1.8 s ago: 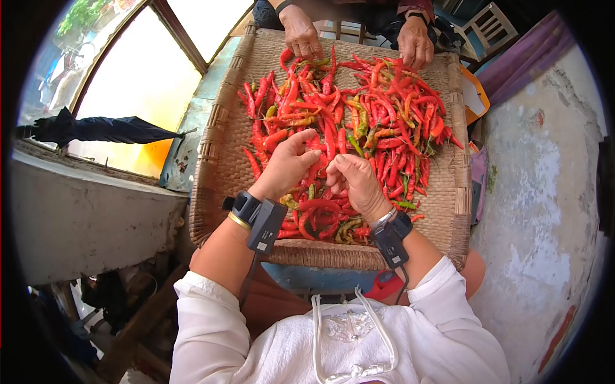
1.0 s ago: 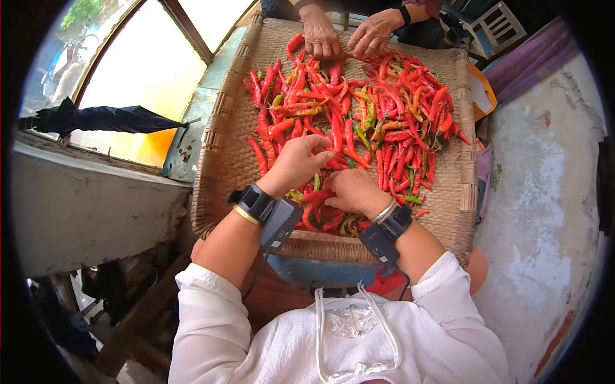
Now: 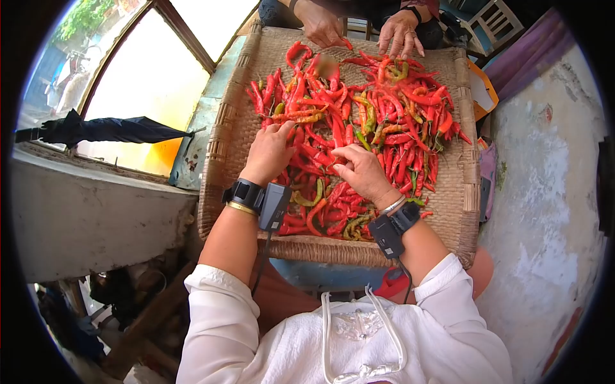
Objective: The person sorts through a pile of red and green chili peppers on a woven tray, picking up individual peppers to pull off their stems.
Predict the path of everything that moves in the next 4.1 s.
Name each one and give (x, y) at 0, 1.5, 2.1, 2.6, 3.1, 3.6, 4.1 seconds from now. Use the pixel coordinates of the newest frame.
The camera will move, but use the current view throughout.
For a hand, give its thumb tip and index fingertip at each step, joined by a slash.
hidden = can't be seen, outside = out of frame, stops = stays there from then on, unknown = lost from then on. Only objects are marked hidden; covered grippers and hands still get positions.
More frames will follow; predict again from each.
red chili pepper: hidden hidden (331, 178) (417, 101) hidden hidden hidden
left hand: (289, 148)/(290, 121) (306, 185)/(302, 175) (326, 191)/(333, 176) (311, 187)/(319, 173) (303, 175)/(307, 157) (324, 187)/(328, 170) (320, 185)/(321, 173)
right hand: (336, 167)/(335, 152) (415, 120)/(405, 112) (337, 162)/(334, 160) (406, 121)/(413, 105) (325, 189)/(326, 181) (336, 159)/(327, 168) (330, 166)/(323, 169)

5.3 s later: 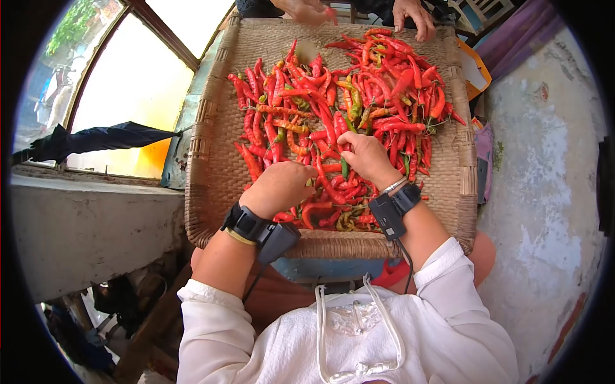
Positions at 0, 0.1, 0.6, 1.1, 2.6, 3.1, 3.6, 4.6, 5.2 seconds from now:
left hand: (310, 191)/(313, 175) (310, 190)/(313, 174) (306, 163)/(303, 139) (300, 197)/(301, 190) (314, 146)/(311, 145) (302, 143)/(299, 138) (307, 178)/(307, 168) (273, 144)/(265, 121) (276, 145)/(272, 135)
right hand: (342, 152)/(341, 140) (348, 150)/(344, 140) (365, 143)/(356, 141) (334, 191)/(322, 186) (320, 164)/(318, 167) (399, 107)/(380, 95) (336, 170)/(337, 158) (359, 133)/(361, 145) (316, 169)/(316, 157)

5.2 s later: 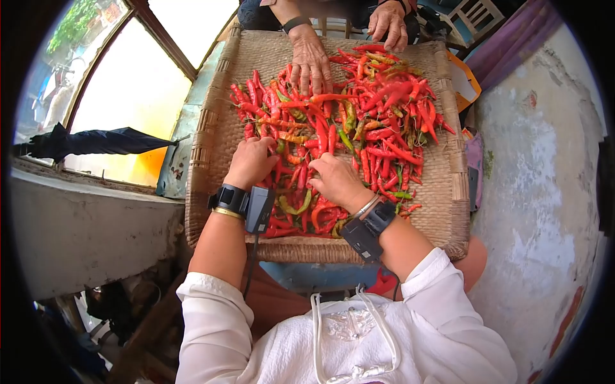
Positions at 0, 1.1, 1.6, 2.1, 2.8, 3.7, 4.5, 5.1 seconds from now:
red chili pepper: hidden hidden (307, 171) (321, 170) (403, 178) hidden hidden hidden
red chili pepper: hidden hidden hidden hidden hidden hidden (401, 158) (387, 109)
left hand: (274, 155)/(271, 145) (316, 182)/(314, 177) (313, 172)/(312, 163) (322, 174)/(313, 169) (312, 196)/(305, 189) (370, 191)/(370, 183) (395, 164)/(392, 154) (372, 110)/(375, 121)
right hand: (313, 178)/(313, 167) (388, 129)/(395, 117) (333, 130)/(329, 135) (330, 157)/(327, 159) (388, 200)/(378, 196) (450, 166)/(444, 163) (474, 165)/(465, 159) (446, 160)/(441, 161)

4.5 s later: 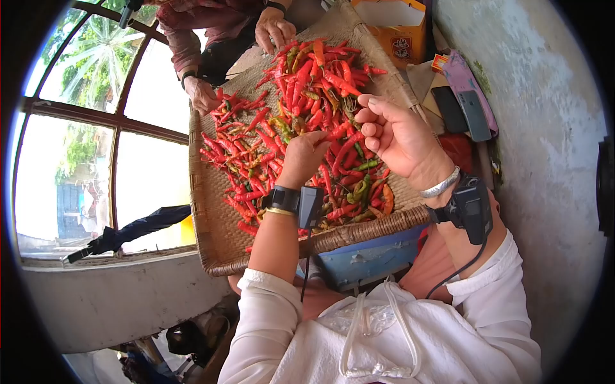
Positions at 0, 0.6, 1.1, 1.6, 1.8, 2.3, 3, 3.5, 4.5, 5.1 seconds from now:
red chili pepper: (333, 134) (279, 107) hidden hidden hidden hidden hidden hidden hidden hidden
red chili pepper: hidden hidden (346, 149) (344, 141) (331, 132) (316, 121) hidden hidden hidden hidden
red chili pepper: hidden hidden hidden hidden hidden hidden hidden hidden (318, 132) (325, 143)
left hand: (329, 144)/(324, 135) (260, 120)/(277, 123) (348, 152)/(347, 141) (333, 143)/(337, 142) (322, 144)/(326, 147) (303, 127)/(295, 119) (305, 130)/(308, 131) (298, 121)/(290, 110) (316, 141)/(312, 130) (319, 159)/(317, 160)
right hand: (375, 100)/(363, 101) (347, 116)/(345, 120) (361, 109)/(357, 112) (340, 135)/(342, 138) (340, 130)/(340, 131) (348, 113)/(344, 115) (321, 159)/(325, 169) (319, 153)/(320, 161) (340, 130)/(339, 131) (337, 126)/(336, 133)

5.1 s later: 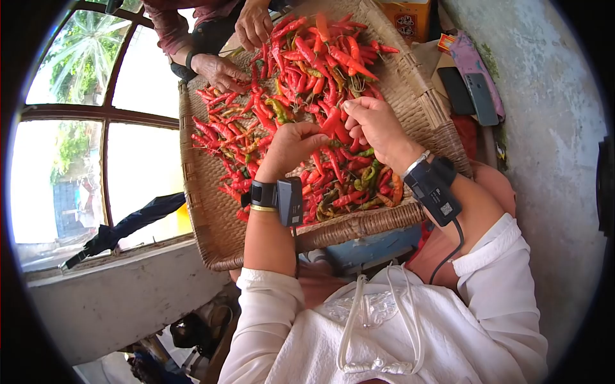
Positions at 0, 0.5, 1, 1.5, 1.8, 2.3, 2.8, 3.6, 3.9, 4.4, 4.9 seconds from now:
yellow-green chili pepper: (278, 109) (278, 109) (278, 109) (279, 104) (268, 99) (264, 90) (234, 106) stops
red chili pepper: hidden hidden hidden hidden hidden hidden hidden hidden (273, 116) (304, 137) hidden
left hand: (324, 140)/(322, 140) (322, 145)/(319, 136) (293, 119)/(293, 118) (291, 115)/(277, 114) (274, 115)/(270, 115) (277, 111)/(279, 105) (288, 137)/(277, 139) (280, 136)/(267, 139) (274, 126)/(267, 126) (297, 141)/(295, 136) (252, 115)/(259, 117)
right hand: (345, 103)/(344, 111) (341, 110)/(339, 117) (340, 111)/(336, 114) (336, 114)/(333, 122) (336, 116)/(334, 124) (345, 108)/(341, 116) (340, 115)/(337, 121) (330, 127)/(333, 136) (329, 126)/(333, 135) (327, 132)/(330, 142) (329, 131)/(328, 138)

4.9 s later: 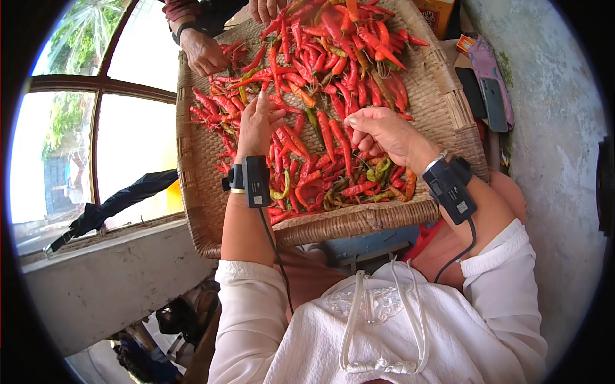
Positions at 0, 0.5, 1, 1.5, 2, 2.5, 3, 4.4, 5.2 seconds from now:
left hand: (263, 93)/(270, 96) (350, 148)/(326, 146) (311, 114)/(310, 127) (302, 134)/(284, 143) (325, 138)/(318, 152) (285, 97)/(283, 94) (351, 117)/(363, 100) (284, 126)/(281, 120) (325, 144)/(331, 144)
right hand: (352, 120)/(348, 127) (351, 122)/(352, 132) (349, 132)/(350, 140) (349, 129)/(350, 139) (343, 131)/(343, 139) (375, 94)/(373, 93) (373, 107)/(384, 91) (336, 183)/(331, 178) (365, 94)/(356, 99)

